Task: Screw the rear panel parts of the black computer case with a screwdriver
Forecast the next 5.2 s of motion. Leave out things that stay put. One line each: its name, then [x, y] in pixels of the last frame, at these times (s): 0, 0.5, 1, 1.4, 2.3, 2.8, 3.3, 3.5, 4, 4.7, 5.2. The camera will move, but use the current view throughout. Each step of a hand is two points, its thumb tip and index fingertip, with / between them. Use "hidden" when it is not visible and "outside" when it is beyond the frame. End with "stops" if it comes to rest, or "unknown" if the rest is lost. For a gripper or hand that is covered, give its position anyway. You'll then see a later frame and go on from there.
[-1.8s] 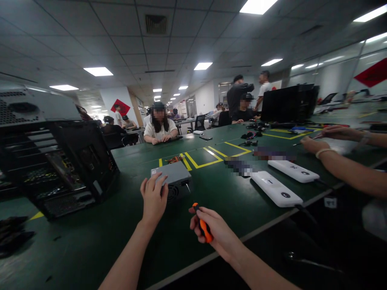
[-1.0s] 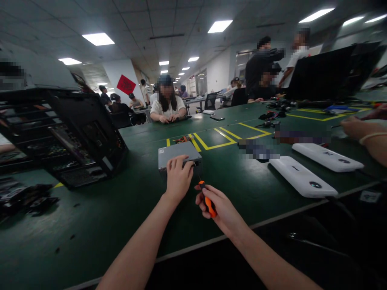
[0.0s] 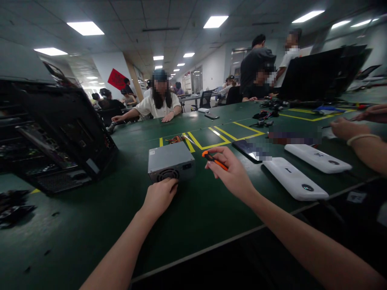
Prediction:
orange and black screwdriver: [209, 156] [206, 161] [206, 180] [205, 201] [203, 204] [198, 208] [201, 202] [194, 198] [193, 195] [195, 201] [186, 194]
left hand: [177, 187]/[180, 183] [179, 184]/[182, 183] [181, 181]/[182, 181] [176, 178]/[176, 176] [176, 182]/[177, 185] [179, 179]/[181, 183] [183, 183]/[188, 176] [182, 181]/[187, 175] [183, 183]/[188, 176] [191, 183]/[191, 189] [172, 174]/[174, 161]
right hand: [211, 165]/[209, 154] [208, 166]/[206, 159] [209, 187]/[207, 178] [209, 208]/[206, 198] [211, 215]/[203, 202] [209, 217]/[199, 205] [205, 206]/[199, 195] [200, 203]/[193, 193] [197, 204]/[191, 190] [197, 213]/[188, 197] [178, 231]/[184, 212]

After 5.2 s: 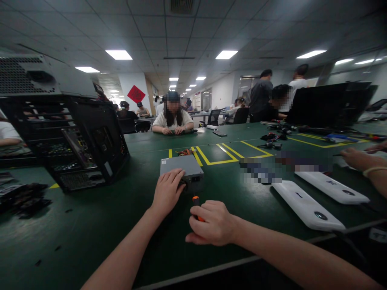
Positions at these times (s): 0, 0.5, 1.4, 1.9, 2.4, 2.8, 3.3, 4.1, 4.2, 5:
orange and black screwdriver: [197, 204] [192, 206] stops
right hand: [187, 239]/[193, 222] [191, 239]/[187, 216] [193, 240]/[185, 217] [190, 245]/[182, 222] [190, 241]/[185, 219] stops

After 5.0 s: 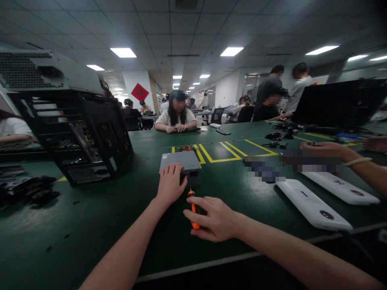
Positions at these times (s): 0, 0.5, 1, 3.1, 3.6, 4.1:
orange and black screwdriver: [192, 201] [194, 200] [194, 200] hidden hidden [229, 190]

